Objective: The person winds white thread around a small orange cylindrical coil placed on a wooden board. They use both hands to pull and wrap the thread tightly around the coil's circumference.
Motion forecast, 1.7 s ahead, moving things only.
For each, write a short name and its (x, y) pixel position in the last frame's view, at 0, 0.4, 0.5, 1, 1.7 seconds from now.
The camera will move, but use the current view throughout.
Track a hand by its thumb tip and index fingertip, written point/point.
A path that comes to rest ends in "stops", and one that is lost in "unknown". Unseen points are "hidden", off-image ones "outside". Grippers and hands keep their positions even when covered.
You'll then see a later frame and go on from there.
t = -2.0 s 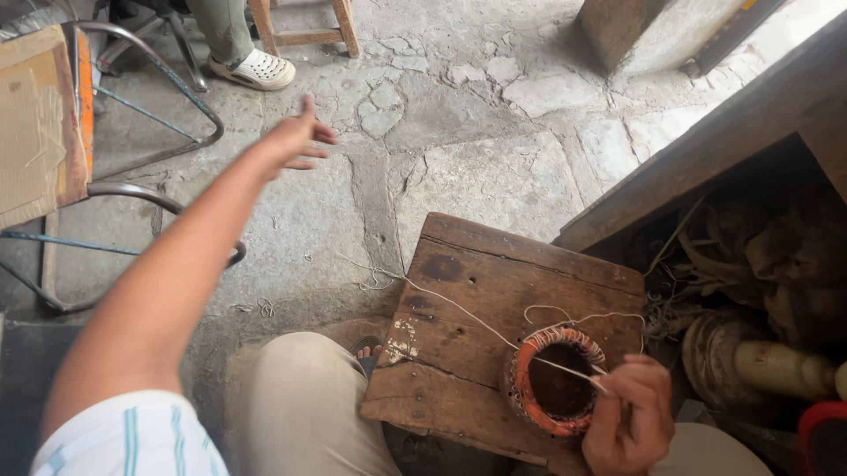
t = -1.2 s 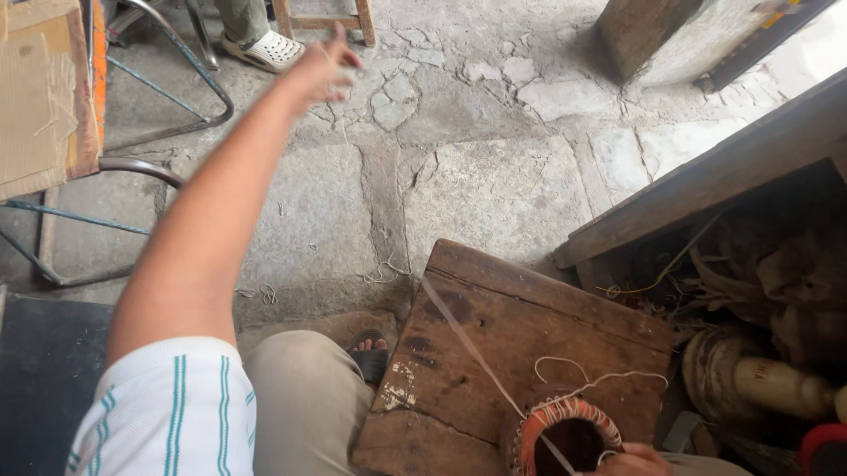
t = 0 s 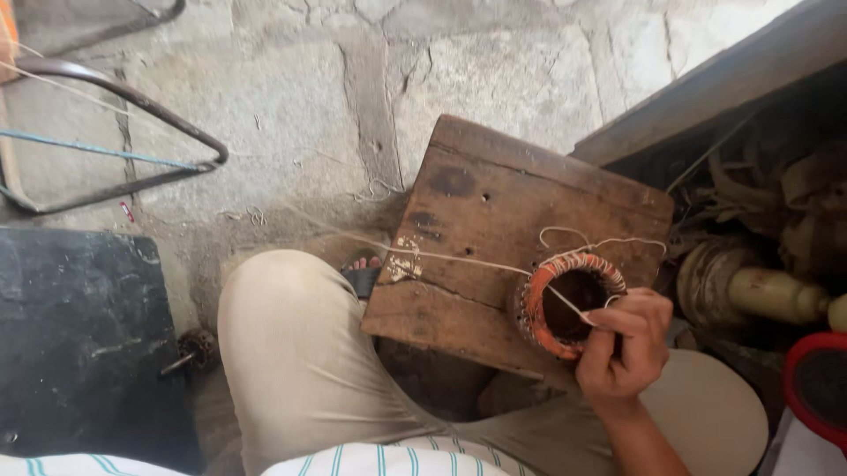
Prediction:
long white thread: (463, 259) (570, 272) (612, 270) (616, 241) (615, 245)
left hand: (229, 85)/(217, 78) (405, 187)/(392, 155) (502, 224)/(480, 195) (590, 240)/(583, 227) (585, 232)/(564, 217)
right hand: (599, 301)/(590, 305) (669, 276)/(652, 285) (739, 261)/(719, 270) (777, 178)/(787, 159) (783, 200)/(788, 195)

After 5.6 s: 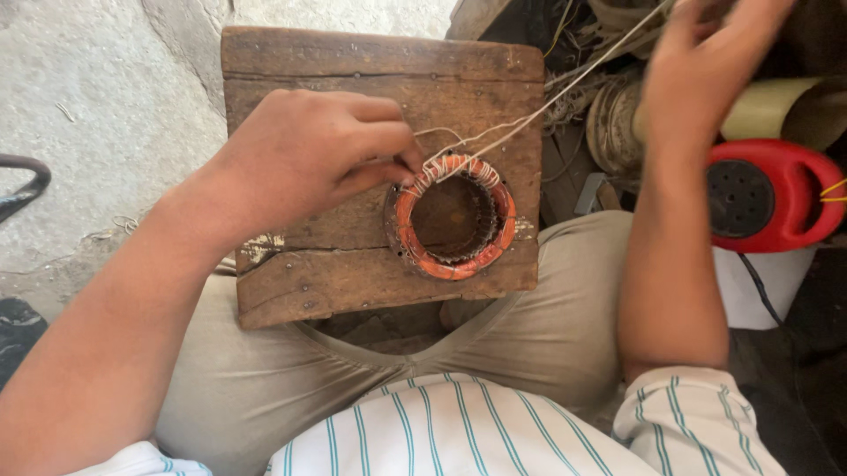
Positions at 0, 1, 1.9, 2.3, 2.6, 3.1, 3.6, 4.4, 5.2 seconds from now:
long white thread: (510, 134) (436, 150) (463, 142) (458, 144) (454, 146) (456, 145) (451, 145) (438, 210) (429, 154)
left hand: (410, 179)/(403, 159) (386, 179)/(366, 163) (401, 205)/(394, 188) (408, 211)/(409, 195) (407, 185)/(399, 162) (403, 187)/(393, 166) (399, 184)/(389, 161) (418, 213)/(413, 177) (440, 131)/(430, 124)
right hand: outside (452, 168)/(456, 152) (428, 224)/(438, 213) (419, 223)/(437, 193) (425, 218)/(430, 204) (423, 220)/(435, 212) (434, 250)/(430, 225) (468, 249)/(464, 204) (450, 278)/(433, 258)

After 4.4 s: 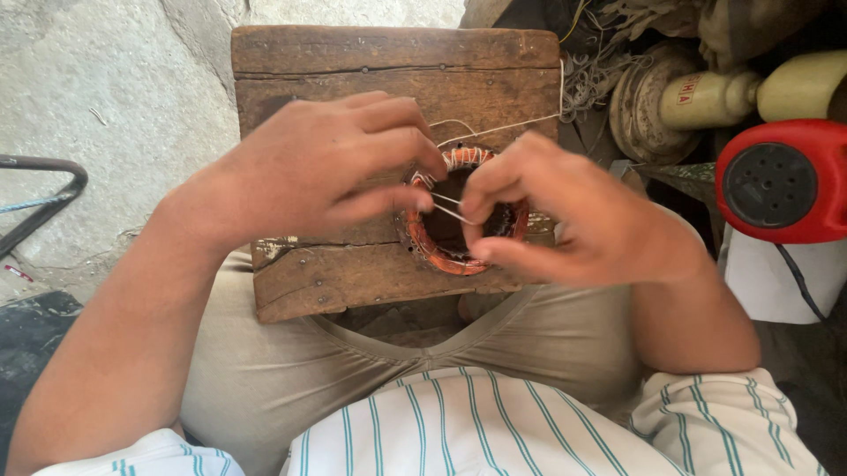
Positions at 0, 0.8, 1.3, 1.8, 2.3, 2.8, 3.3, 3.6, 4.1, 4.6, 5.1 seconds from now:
long white thread: (447, 204) (439, 146) (436, 134) (386, 162) (532, 229) (353, 210) (385, 172) (431, 238) (461, 212) (456, 178) (385, 145)
left hand: (427, 207)/(422, 171) (449, 122)/(440, 115) (461, 80)/(466, 67) (383, 65)/(398, 63) (466, 265)/(463, 224) (197, 144)/(247, 203) (306, 42)/(270, 101) (219, 125)/(214, 167) (64, 22)/(94, 91) unknown
right hand: (479, 243)/(474, 197) (462, 272)/(444, 253) (446, 272)/(433, 255) (438, 233)/(405, 205) (740, 285)/(678, 220) (456, 251)/(453, 229) (475, 261)/(471, 243) (816, 377)/(674, 386) outside/(752, 357) (787, 69)/(722, 87) (499, 162)/(462, 188)

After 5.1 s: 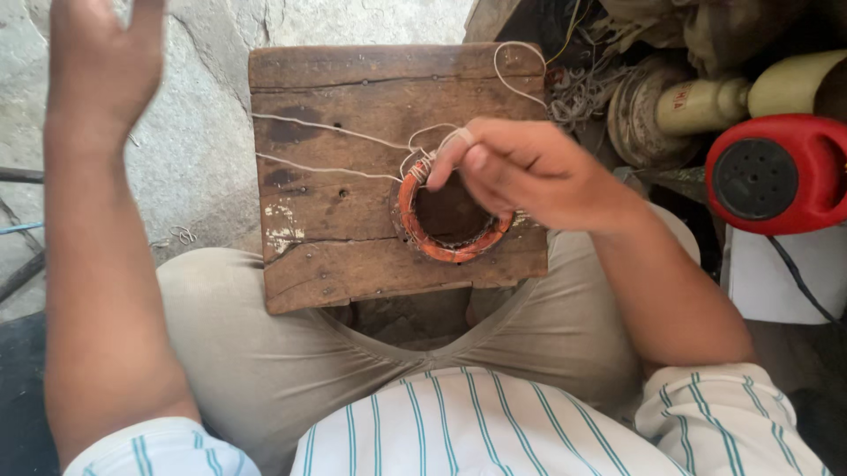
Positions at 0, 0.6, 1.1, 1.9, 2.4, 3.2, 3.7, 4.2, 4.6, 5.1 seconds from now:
long white thread: (386, 145) (354, 158) (460, 197) (420, 109) (397, 138) (392, 186) (352, 170) (419, 163) (415, 164) (423, 162)
left hand: outside (136, 30)/(158, 64) (77, 78)/(62, 80) (178, 19)/(219, 20) (73, 17)/(77, 19) (106, 89)/(107, 88) (272, 110)/(268, 110) (384, 177)/(399, 163) (401, 171)/(399, 150) (384, 174)/(400, 157)
right hand: (486, 152)/(455, 180) (469, 258)/(439, 228) (769, 264)/(722, 267) (573, 167)/(556, 198) (570, 137)/(532, 158) (668, 164)/(633, 184) (445, 180)/(452, 165) (438, 194)/(445, 174) stops

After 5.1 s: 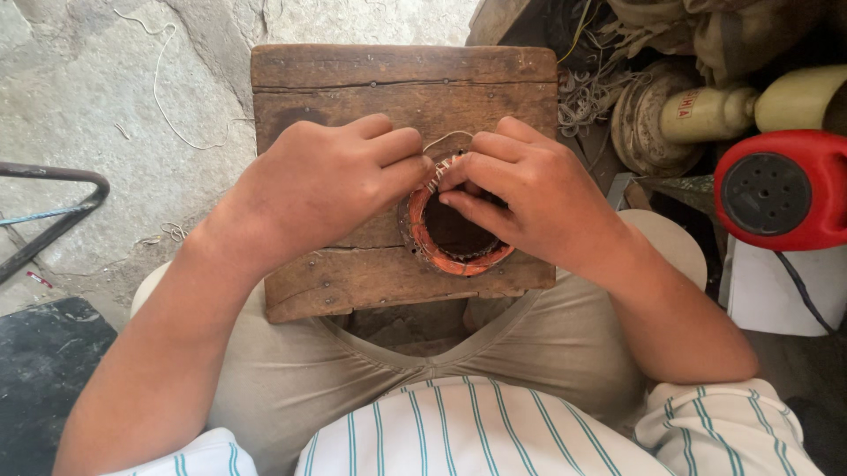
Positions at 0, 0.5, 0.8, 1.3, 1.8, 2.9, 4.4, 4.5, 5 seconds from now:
long white thread: (437, 172) (431, 176) (432, 178) (429, 180) (427, 183) (430, 178) (401, 188) (401, 187) (432, 177)
left hand: (396, 182)/(413, 166) (414, 186)/(400, 163) (412, 190)/(402, 167) (417, 186)/(405, 163) (419, 211)/(411, 175) (414, 193)/(406, 167) (347, 148)/(359, 162) (351, 150)/(362, 162) (424, 205)/(410, 186)
right hand: (448, 201)/(454, 183) (449, 201)/(455, 185) (450, 201)/(454, 182) (444, 194)/(453, 180) (443, 192)/(455, 176) (447, 192)/(462, 178) (433, 212)/(441, 192) (433, 209)/(441, 197) (441, 187)/(450, 168)

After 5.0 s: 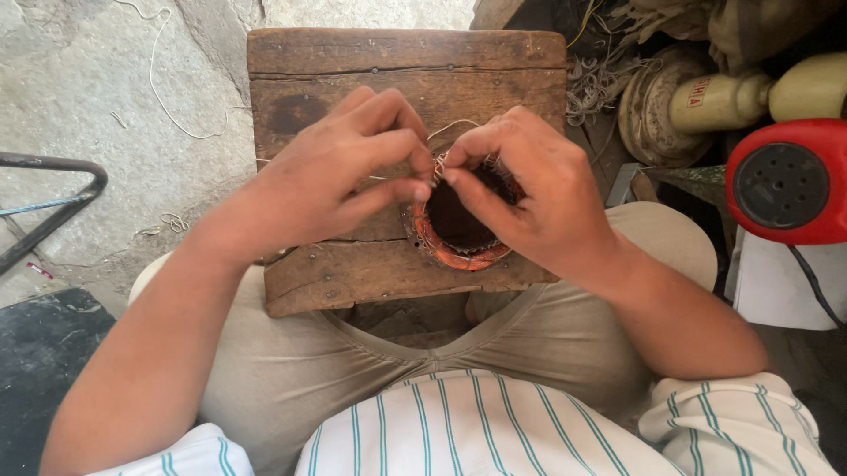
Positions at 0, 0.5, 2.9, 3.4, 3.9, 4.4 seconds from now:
long white thread: (437, 168) (449, 184) (399, 162) (400, 165) (416, 169) (462, 163)
left hand: (428, 197)/(414, 177) (117, 15)/(167, 124) (346, 148)/(352, 121) (348, 141)/(352, 119) (344, 143)/(350, 116) (346, 145)/(350, 123)
right hand: (445, 179)/(456, 159) (754, 155)/(696, 144) (485, 150)/(494, 136) (488, 174)/(493, 123) (594, 33)/outside (610, 9)/(623, 5)

